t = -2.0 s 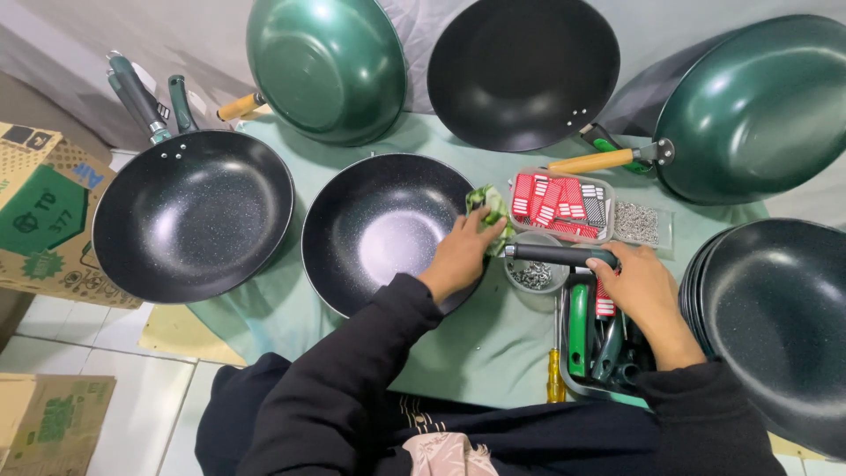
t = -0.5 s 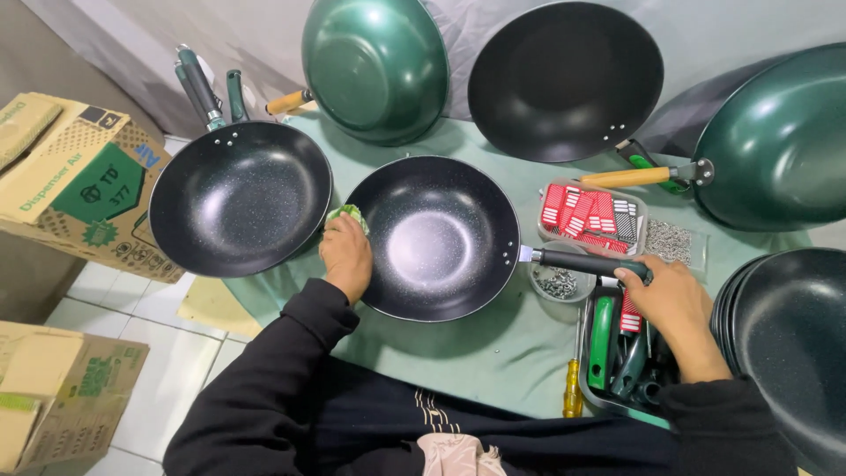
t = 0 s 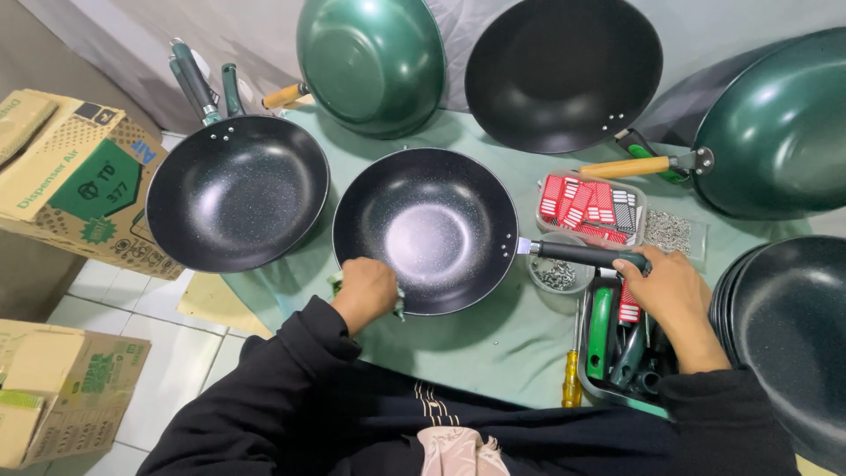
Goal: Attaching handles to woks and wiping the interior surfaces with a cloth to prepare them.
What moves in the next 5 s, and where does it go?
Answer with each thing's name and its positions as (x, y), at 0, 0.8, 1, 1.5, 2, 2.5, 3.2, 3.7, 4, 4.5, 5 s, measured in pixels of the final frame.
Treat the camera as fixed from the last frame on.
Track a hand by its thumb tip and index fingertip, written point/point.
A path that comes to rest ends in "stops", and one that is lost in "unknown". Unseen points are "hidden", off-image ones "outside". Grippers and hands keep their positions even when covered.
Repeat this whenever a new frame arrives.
green wok with black interior and dark grey handle: (424, 231) (426, 230) (426, 231) (425, 230) (425, 228) (425, 229) (424, 232) (421, 220) (419, 213) (424, 222) (428, 228)
green patterned cloth: (370, 294) (429, 191) (395, 203) (447, 289) (493, 226) (427, 242) (502, 221) (434, 160) (375, 177) (431, 282) (519, 242)
left hand: (388, 288)/(386, 291) (437, 218)/(440, 193) (408, 224)/(406, 209) (445, 297)/(438, 293) (496, 245)/(499, 220) (437, 251)/(437, 241) (494, 248)/(512, 222) (449, 163)/(447, 151) (394, 191)/(385, 179) (419, 286)/(416, 282) (511, 257)/(530, 235)

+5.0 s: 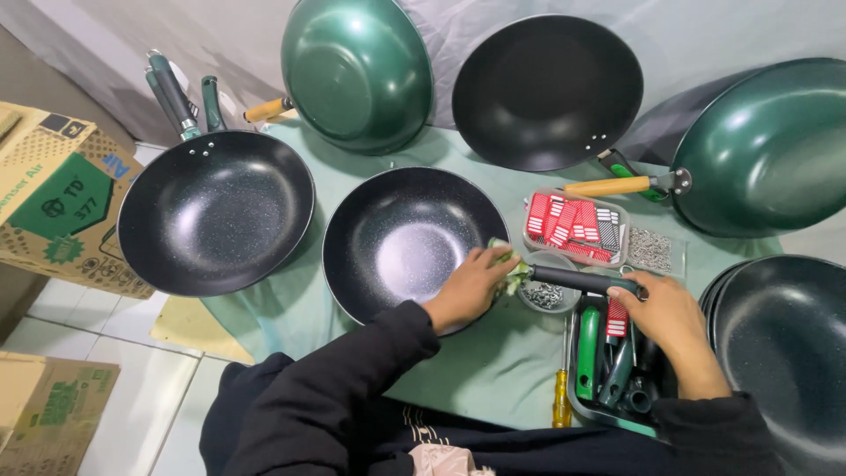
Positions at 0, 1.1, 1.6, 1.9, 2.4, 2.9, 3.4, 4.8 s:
green patterned cloth: (509, 264) (358, 209) (358, 288) (428, 320) (440, 239) (467, 301) (514, 258) (620, 273)
left hand: (501, 280)/(519, 257) (350, 225)/(348, 198) (343, 293)/(345, 289) (425, 322)/(432, 304) (442, 254)/(450, 233) (463, 315)/(467, 296) (515, 283)/(522, 256) (620, 295)/(639, 280)
right hand: (614, 287)/(626, 276) (617, 281)/(628, 273) (616, 281)/(625, 274) (616, 282)/(627, 274) (618, 286)/(626, 276) (616, 285)/(626, 274) (614, 285)/(627, 271) (657, 275)/(647, 267)

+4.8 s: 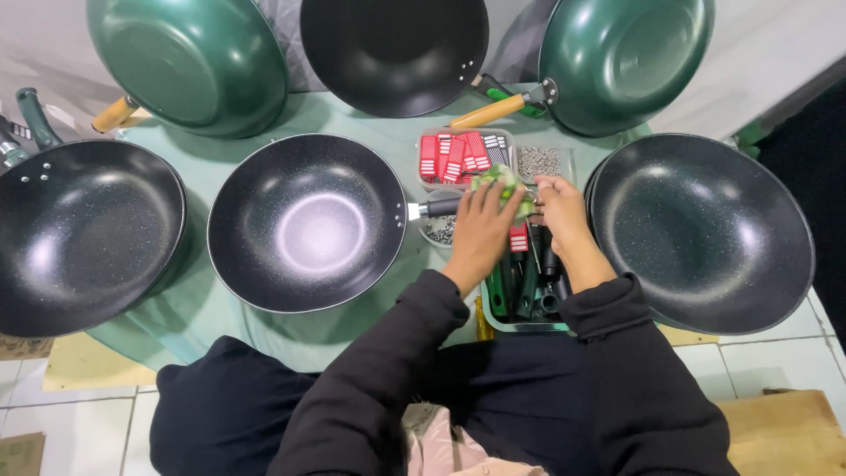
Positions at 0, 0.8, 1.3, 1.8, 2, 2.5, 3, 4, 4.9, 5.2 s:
green wok with black interior and dark grey handle: (308, 223) (310, 224) (312, 222) (314, 222) (316, 222) (320, 223) (325, 231) stops
green patterned cloth: (504, 189) (479, 188) (453, 195) (405, 245) (390, 270) (257, 271) (262, 163) (386, 256) (361, 200) (384, 257)
left hand: (509, 210)/(521, 190) (487, 203)/(497, 187) (457, 209)/(467, 192) (402, 267)/(406, 250) (378, 293)/(386, 278) (248, 287)/(249, 275) (258, 182)/(256, 153) (371, 286)/(397, 246) (371, 218)/(367, 192) (411, 271)/(390, 258)
right hand: (543, 183)/(536, 179) (542, 183)/(535, 180) (525, 191)/(539, 179) (523, 195)/(545, 178) (525, 197)/(545, 180) stops

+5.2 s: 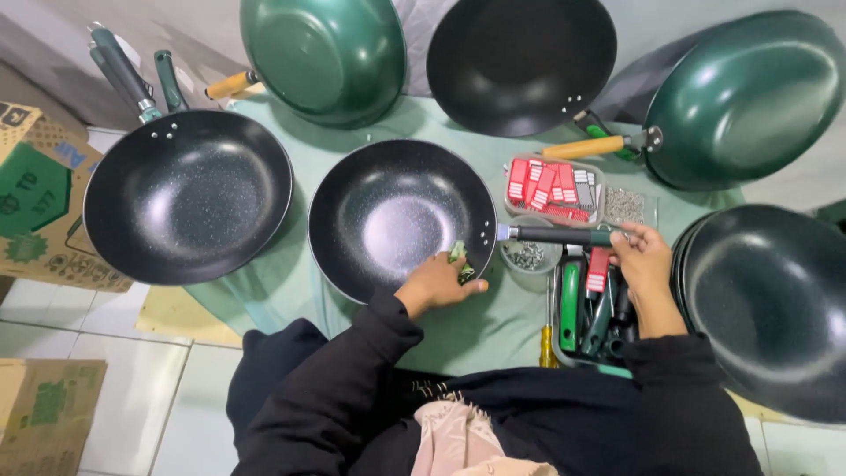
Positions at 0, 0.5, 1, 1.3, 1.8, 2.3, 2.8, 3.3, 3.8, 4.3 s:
green wok with black interior and dark grey handle: (403, 223) (402, 236) (403, 254) (413, 230) (435, 189) (430, 208) (428, 224) (424, 230) (417, 239) (418, 236)
green patterned cloth: (460, 262) (447, 295) (410, 224) (441, 164) (491, 102) (455, 75) (476, 185) (406, 161) (368, 176) (443, 204)
left hand: (488, 281)/(462, 262) (439, 311)/(440, 294) (420, 250)/(425, 228) (447, 194)/(440, 177) (505, 137)/(498, 113) (440, 104)/(433, 52) (503, 208)/(498, 202) (447, 140)/(441, 140) (380, 183)/(367, 173) (466, 243)/(456, 209)
right hand: (614, 233)/(625, 225) (630, 230)/(637, 225) (652, 258)/(665, 237) (683, 261)/(663, 246) (648, 247)/(655, 242) (636, 241)/(643, 242) (621, 230)/(630, 232) (613, 221)/(628, 220) (607, 223)/(623, 225) (606, 223)/(619, 226)

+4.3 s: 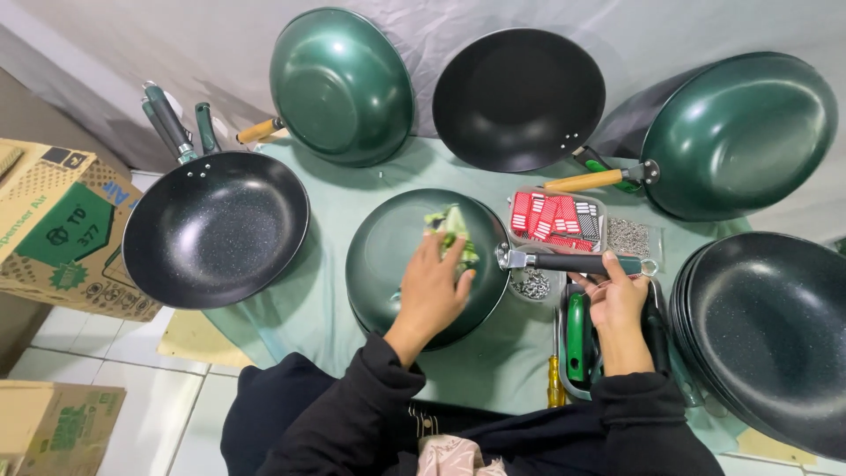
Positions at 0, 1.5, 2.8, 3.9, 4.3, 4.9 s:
green patterned cloth: (449, 234) (458, 256) (381, 200) (454, 216) (398, 199) (368, 271)
left hand: (471, 271)/(462, 239) (474, 293)/(473, 260) (386, 198)/(378, 202) (465, 246)/(465, 218) (411, 219)/(404, 201) (391, 295)/(374, 270)
right hand: (610, 254)/(623, 257) (610, 249)/(627, 252) (613, 248)/(633, 243) stops

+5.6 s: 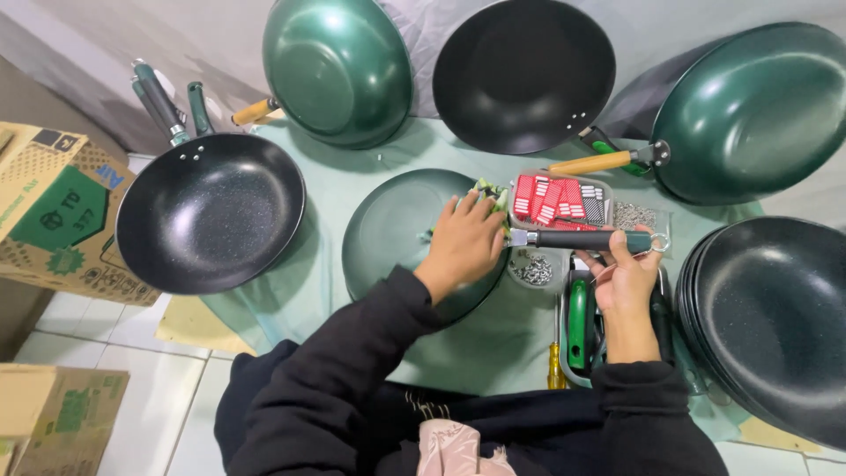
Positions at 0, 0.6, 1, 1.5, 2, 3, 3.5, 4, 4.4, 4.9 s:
green patterned cloth: (486, 201) (467, 175) (391, 176) (339, 232) (364, 302) (483, 200) (500, 237) (479, 244) (410, 179) (360, 251)
left hand: (503, 229)/(502, 217) (471, 162)/(465, 169) (391, 169)/(393, 174) (340, 234)/(342, 242) (394, 318)/(359, 299) (499, 228)/(502, 219) (499, 278)/(516, 262) (489, 292)/(497, 266) (424, 199)/(422, 178) (377, 271)/(360, 246)

